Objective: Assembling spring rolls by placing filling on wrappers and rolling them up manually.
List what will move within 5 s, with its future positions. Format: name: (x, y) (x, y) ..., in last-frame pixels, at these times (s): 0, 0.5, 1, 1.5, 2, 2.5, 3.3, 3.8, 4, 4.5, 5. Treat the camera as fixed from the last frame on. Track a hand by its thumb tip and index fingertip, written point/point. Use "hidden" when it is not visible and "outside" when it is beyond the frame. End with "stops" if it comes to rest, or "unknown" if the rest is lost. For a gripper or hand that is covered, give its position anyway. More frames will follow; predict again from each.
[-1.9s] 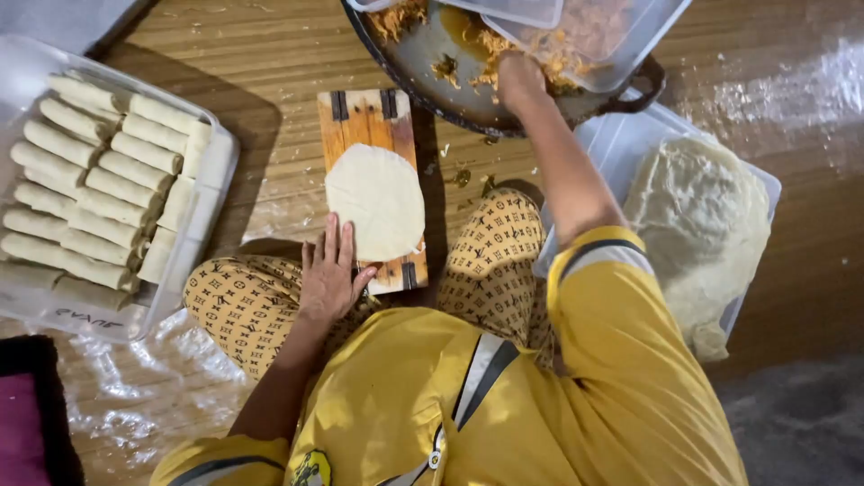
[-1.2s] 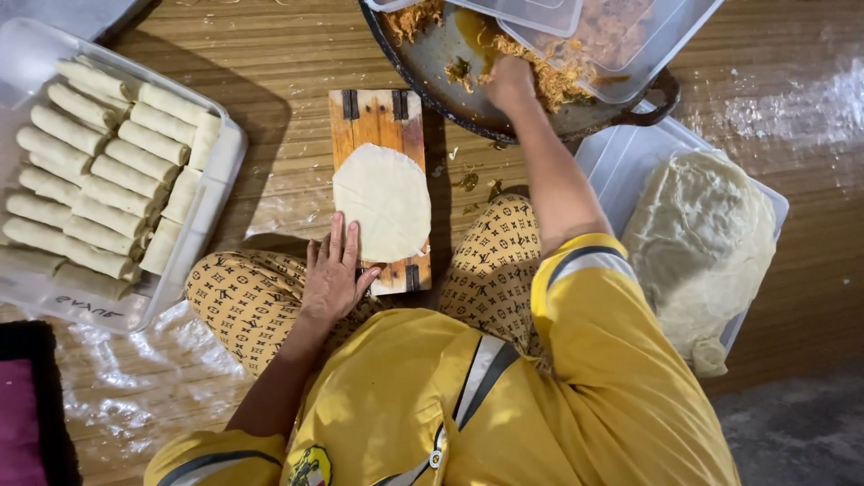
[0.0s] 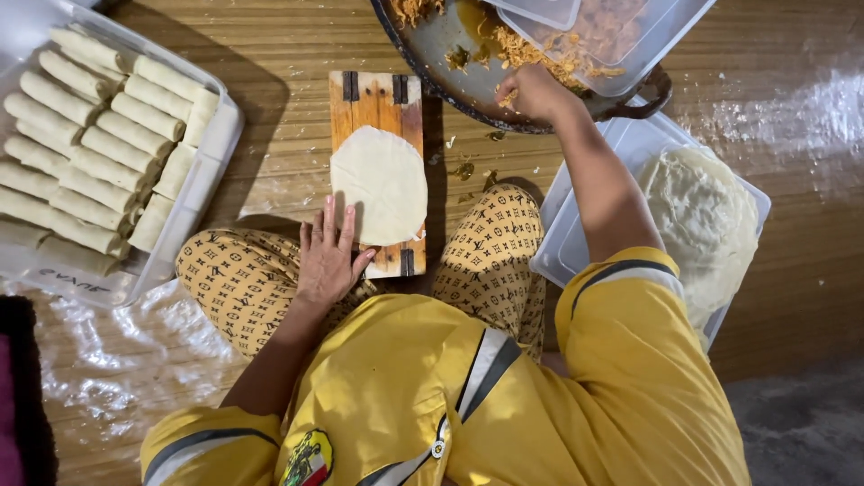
portion of orange shredded filling: hidden hidden hidden (486, 79) (464, 98) (365, 202) (377, 200) stops
left hand: (372, 249)/(349, 203) (373, 245)/(348, 205) (369, 252)/(345, 209) (368, 251)/(342, 209) (367, 247)/(342, 208) (365, 240)/(357, 220) (369, 201)/(372, 191) (356, 216)/(352, 192) (367, 218)/(367, 196) (348, 210)/(347, 206) (359, 215)/(355, 211)
right hand: (524, 105)/(498, 104) (493, 71)/(479, 57) (512, 61)/(510, 63) (488, 90)/(468, 70) (470, 100)/(452, 86) (380, 210)/(365, 196) (392, 202)/(387, 201) (377, 213)/(371, 189) (372, 218)/(366, 197) (393, 206)/(389, 203) (400, 208)/(399, 201)

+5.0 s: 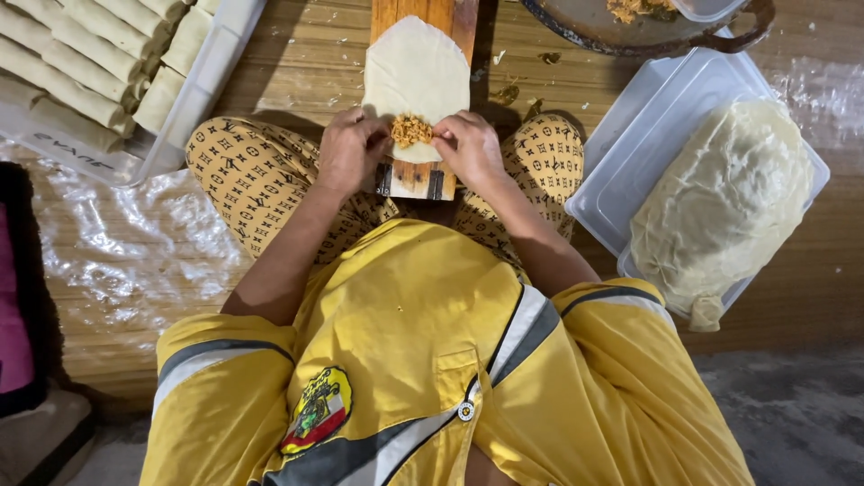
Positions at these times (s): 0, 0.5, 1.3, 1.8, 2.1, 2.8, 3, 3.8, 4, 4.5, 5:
thin round spring roll wrapper: (417, 81) (417, 81) (417, 79) (419, 82) (424, 77) (428, 76) (434, 75) (427, 77) (425, 77) (409, 71) (409, 79)
portion of orange shredded filling: (410, 130) (407, 127) (412, 128) (410, 128) (420, 125) (418, 112) hidden hidden hidden hidden hidden
left hand: (391, 142)/(388, 136) (378, 143)/(373, 134) (394, 134)/(393, 128) (402, 149)/(405, 144) (409, 147)/(403, 130) (399, 110)/(399, 108) (404, 122)/(405, 100) (442, 170)/(450, 134) (438, 159)/(443, 130) (411, 156)/(422, 109) (424, 160)/(421, 116)
right hand: (437, 141)/(437, 132) (410, 140)/(411, 118) (435, 139)/(435, 130) (427, 167)/(428, 147) (429, 147)/(429, 143) (441, 125)/(447, 107) (442, 123)/(447, 110) (459, 146)/(468, 122) (453, 180)/(459, 159) (419, 187)/(447, 152) (459, 190)/(464, 148)

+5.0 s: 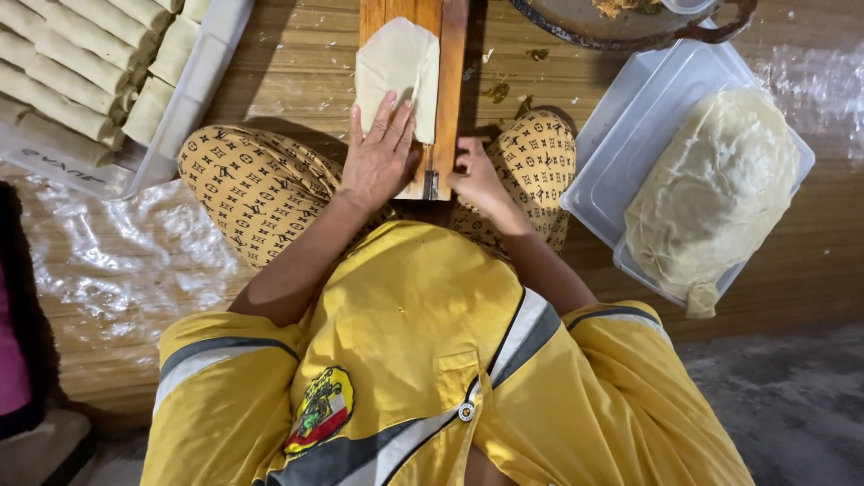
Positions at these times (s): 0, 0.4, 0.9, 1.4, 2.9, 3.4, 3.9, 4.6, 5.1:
left hand: (417, 157)/(413, 113) (396, 139)/(355, 82) (368, 116)/(359, 123) (394, 121)/(401, 126) (397, 121)/(399, 117) (406, 129)/(398, 119) (418, 128)/(408, 115) (428, 134)/(410, 105) (399, 123)/(381, 86)
right hand: (453, 186)/(457, 144) (426, 134)/(423, 127) (385, 121)/(391, 120) (406, 94)/(402, 81) (396, 84)/(396, 75) (404, 73)/(409, 45) (402, 72)/(406, 47) (409, 55)/(415, 51) (446, 117)/(444, 112)

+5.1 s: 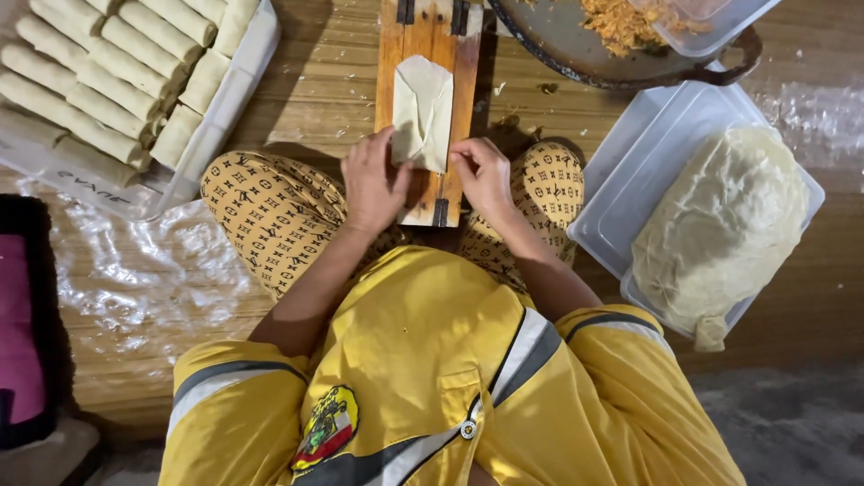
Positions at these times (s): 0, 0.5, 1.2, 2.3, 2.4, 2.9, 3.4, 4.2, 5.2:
thin round spring roll wrapper: (423, 112) (421, 100) (422, 101) (429, 113) (428, 114) (432, 112) (436, 113) (441, 101) (446, 66)
left hand: (409, 161)/(393, 127) (419, 175)/(418, 149) (415, 173)/(419, 147) (412, 143)/(414, 134) (411, 128)/(414, 124) (428, 165)/(423, 147) (414, 115)/(415, 84) (424, 76)/(404, 73) (441, 82)/(437, 13)
right hand: (454, 154)/(452, 150) (419, 109)/(427, 107) (426, 102)/(430, 105) (442, 158)/(433, 151) (445, 150)/(435, 145) (433, 169)/(439, 142) (454, 123)/(448, 109) (461, 91)/(451, 79) (439, 82)/(448, 39)

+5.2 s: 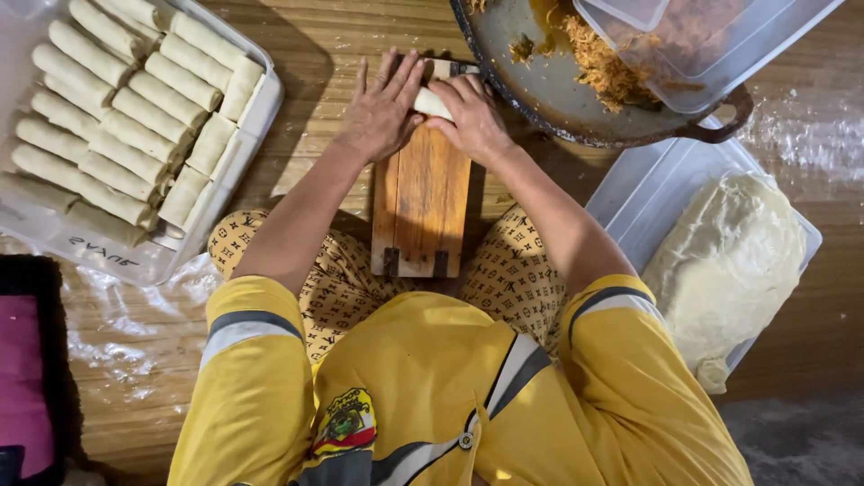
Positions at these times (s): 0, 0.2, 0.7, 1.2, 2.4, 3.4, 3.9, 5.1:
thin round spring roll wrapper: (432, 104) (433, 107) (400, 203) (407, 198) (45, 100) hidden hidden hidden
left hand: (427, 118)/(422, 59) (415, 112)/(419, 94) (387, 193)/(377, 188) (390, 207)/(394, 180) (56, 98)/(49, 105) (69, 94)/(43, 108) (324, 153)/(313, 142) (309, 182)/(308, 165)
right hand: (426, 118)/(432, 81) (439, 118)/(430, 80) (415, 200)/(416, 194) (406, 211)/(417, 187) (348, 200)/(342, 168) (419, 221)/(418, 205) (693, 203)/(691, 199) (784, 224)/(785, 228)

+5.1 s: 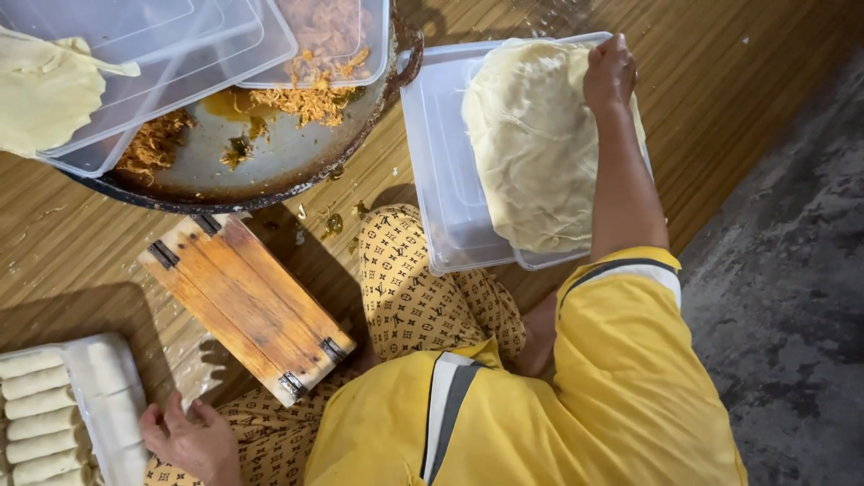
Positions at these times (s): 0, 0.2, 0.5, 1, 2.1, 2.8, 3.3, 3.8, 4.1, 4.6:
thin round spring roll wrapper: (553, 128) (553, 129) (555, 120) (530, 119) (285, 305) (242, 315) (272, 289) (262, 313) (246, 319) (192, 323)
left hand: (194, 405)/(179, 395) (192, 404)/(179, 396) (186, 405)/(173, 395) (279, 307)/(281, 293) (288, 296)/(278, 287) (196, 321)/(199, 316) (251, 350)/(255, 324) (243, 320)/(250, 310) (218, 339)/(191, 331) (155, 346)/(95, 363)
right hand: (598, 55)/(601, 59) (583, 46)/(589, 46) (574, 68)/(582, 61) (523, 114)/(517, 112) (283, 262)/(269, 245) (282, 224)/(249, 273) (233, 279)/(230, 291) (199, 297)/(223, 311) (230, 317)/(206, 311) (214, 285)/(186, 286)

